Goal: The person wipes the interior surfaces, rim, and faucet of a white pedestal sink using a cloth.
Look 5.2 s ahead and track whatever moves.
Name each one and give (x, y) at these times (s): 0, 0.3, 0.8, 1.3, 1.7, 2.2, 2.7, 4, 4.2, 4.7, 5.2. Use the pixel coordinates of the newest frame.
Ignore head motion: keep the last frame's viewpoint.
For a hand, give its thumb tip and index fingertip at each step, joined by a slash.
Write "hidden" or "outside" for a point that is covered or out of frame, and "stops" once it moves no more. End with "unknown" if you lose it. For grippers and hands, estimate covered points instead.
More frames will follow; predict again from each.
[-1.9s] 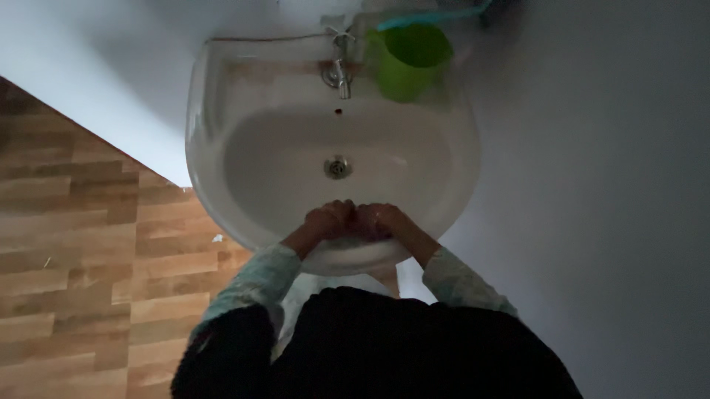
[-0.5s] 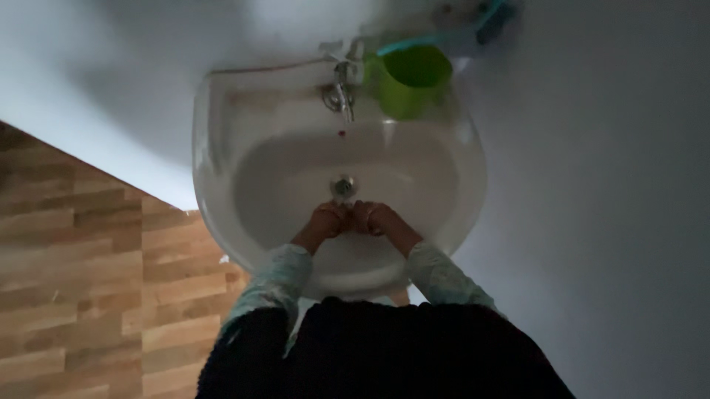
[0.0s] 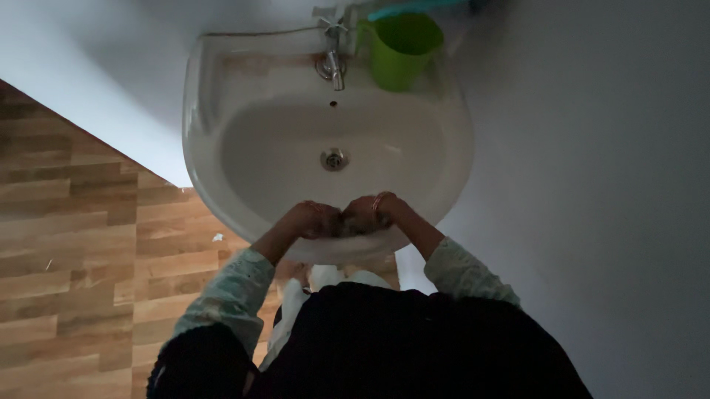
white patterned cloth: (348, 225) (344, 216) (342, 185) (346, 219) (352, 229) (350, 239) (356, 276) (309, 208) (285, 205) (236, 131) (214, 130)
left hand: (333, 234)/(329, 227) (339, 232)/(338, 221) (341, 186)/(336, 177) (346, 226)/(342, 215) (349, 242)/(352, 230) (358, 245)/(347, 235) (347, 291)/(347, 275) (301, 234)/(310, 202) (281, 221)/(278, 201) (235, 159)/(233, 140) (229, 155)/(219, 144)
right hand: (347, 228)/(344, 223) (352, 232)/(356, 229) (354, 209)/(348, 188) (356, 228)/(351, 221) (355, 239)/(360, 232) (363, 244)/(359, 241) (365, 280)/(363, 276) (322, 217)/(322, 212) (291, 212)/(290, 201) (261, 138)/(254, 122) (219, 143)/(208, 125)

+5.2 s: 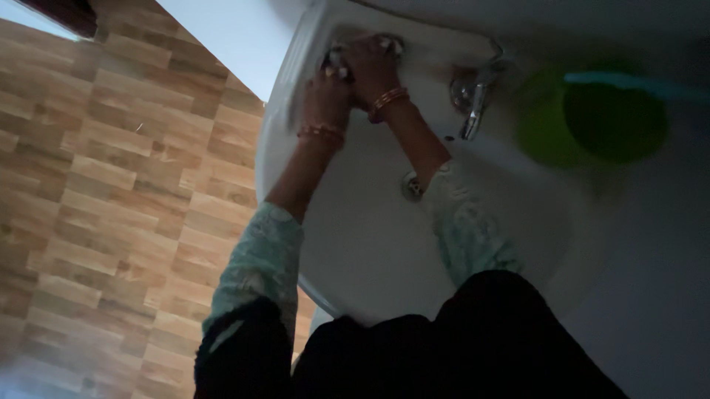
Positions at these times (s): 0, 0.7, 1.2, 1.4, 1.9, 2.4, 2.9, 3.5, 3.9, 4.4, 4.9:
white patterned cloth: (348, 61) (324, 38) (312, 67) (310, 83) (315, 147) (384, 230) (370, 160) (405, 214) (441, 285) (433, 292) (444, 215)
left hand: (355, 100)/(349, 81) (316, 52)/(309, 31) (299, 83)/(285, 52) (295, 108)/(284, 80) (316, 167)/(319, 156) (376, 250)/(374, 238) (358, 177)/(358, 166) (390, 232)/(386, 212) (431, 292)/(429, 280) (399, 298)/(409, 288) (435, 222)/(432, 192)
right hand: (346, 77)/(342, 50) (334, 59)/(327, 21) (316, 90)/(310, 61) (316, 113)/(306, 87) (340, 175)/(332, 148) (383, 252)/(379, 237) (385, 186)/(370, 161) (406, 240)/(400, 228) (448, 306)/(441, 291) (436, 320)/(441, 306) (435, 238)/(445, 220)

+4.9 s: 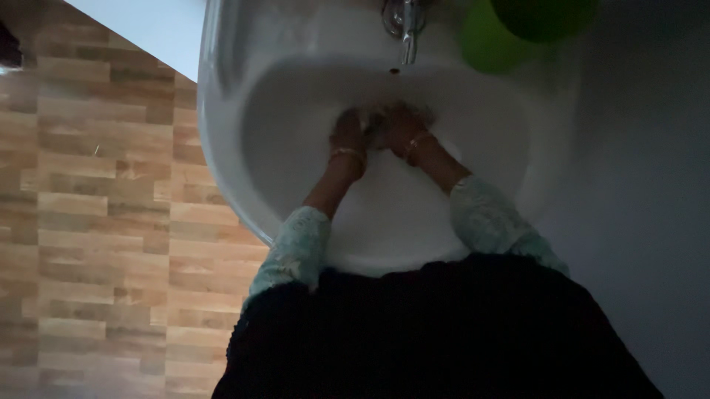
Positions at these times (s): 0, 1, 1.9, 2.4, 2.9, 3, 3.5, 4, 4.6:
white patterned cloth: (375, 123) (399, 205) (403, 131) (438, 187) (463, 197) (480, 185) (534, 73) (538, 56) (528, 133)
left hand: (370, 134)/(361, 107) (388, 218)/(386, 212) (415, 172)/(409, 141) (427, 206)/(425, 191) (438, 214)/(444, 207) (452, 209)/(461, 199) (499, 116)/(525, 85) (522, 97)/(546, 57) (489, 163)/(490, 140)
right hand: (371, 143)/(376, 127) (412, 215)/(411, 211) (422, 137)/(422, 126) (451, 191)/(453, 177) (466, 213)/(463, 202) (484, 201)/(485, 188) (541, 91)/(548, 75) (548, 74)/(560, 55) (528, 148)/(544, 135)

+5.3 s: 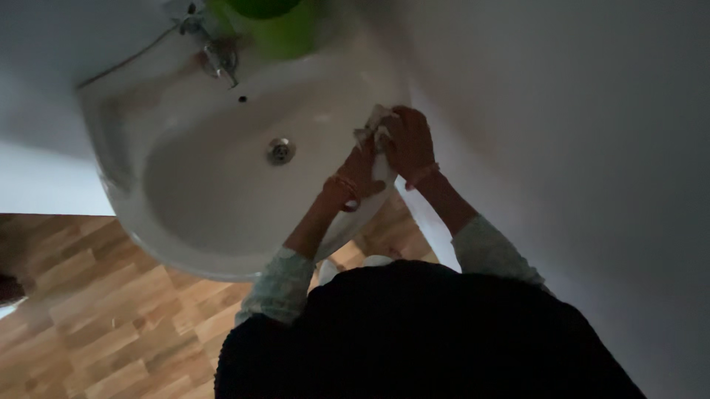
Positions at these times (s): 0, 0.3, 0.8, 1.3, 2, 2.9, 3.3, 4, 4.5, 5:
white patterned cloth: (377, 125) (368, 93) (380, 168) (345, 267) (332, 242) (339, 228) (309, 198) (326, 181) (349, 263) (329, 204)
left hand: (382, 187)/(373, 143) (379, 144)/(368, 111) (369, 196)/(362, 182) (342, 290)/(334, 265) (328, 266)/(328, 244) (318, 236)/(304, 215) (314, 228)/(292, 202) (336, 205)/(324, 189) (349, 274)/(343, 269) (341, 229)/(327, 209)
right hand: (384, 136)/(384, 121) (380, 92)/(380, 76) (393, 175)/(388, 163) (369, 278)/(353, 263) (338, 250)/(341, 234) (354, 214)/(357, 199) (348, 231)/(331, 210) (343, 199)/(338, 186) (364, 271)/(357, 256) (350, 225)/(346, 210)

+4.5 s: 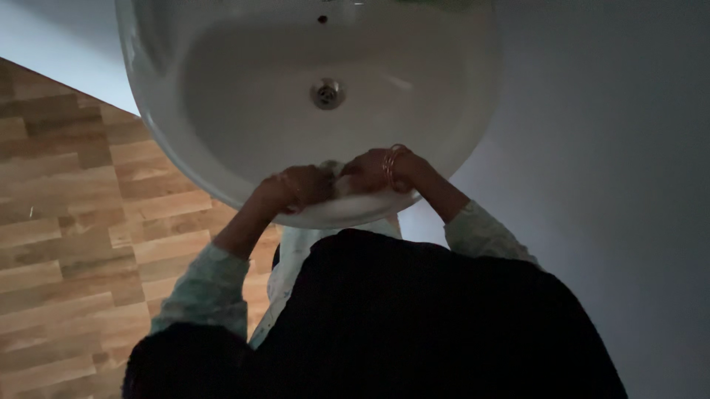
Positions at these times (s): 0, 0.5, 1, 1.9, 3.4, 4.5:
white patterned cloth: (336, 177) (330, 122) (328, 71) (352, 128) outside outside
left hand: (333, 187)/(326, 184) (332, 152)/(325, 128) (322, 106)/(318, 72) (342, 136)/(328, 141) (268, 36)/(275, 1) outside
right hand: (351, 187)/(346, 175) (344, 149)/(344, 135) (346, 102)/(337, 75) (355, 122)/(357, 120) (289, 8)/outside outside

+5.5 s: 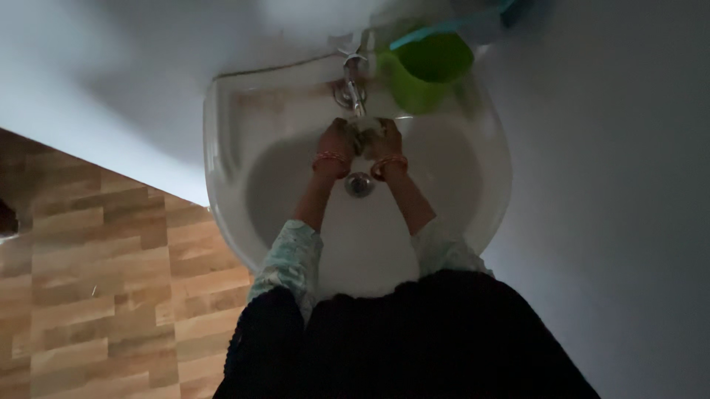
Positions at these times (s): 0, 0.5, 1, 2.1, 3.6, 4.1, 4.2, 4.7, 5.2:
white patterned cloth: (363, 131) (361, 130) (359, 133) (356, 134) (351, 174) (356, 186) (358, 202) (363, 270) (347, 236)
left hand: (350, 144)/(348, 133) (356, 141)/(346, 132) (355, 136)/(344, 131) (344, 128)/(342, 133) (332, 181)/(332, 172) (337, 201)/(342, 192) (343, 209)/(338, 210) (350, 277)/(347, 280) (343, 267)/(343, 255)
right hand: (367, 130)/(376, 117) (366, 131)/(374, 119) (366, 126)/(371, 115) (364, 125)/(368, 118) (353, 170)/(353, 155) (365, 203)/(356, 182) (368, 214)/(361, 195) (369, 283)/(365, 259) (371, 257)/(366, 244)

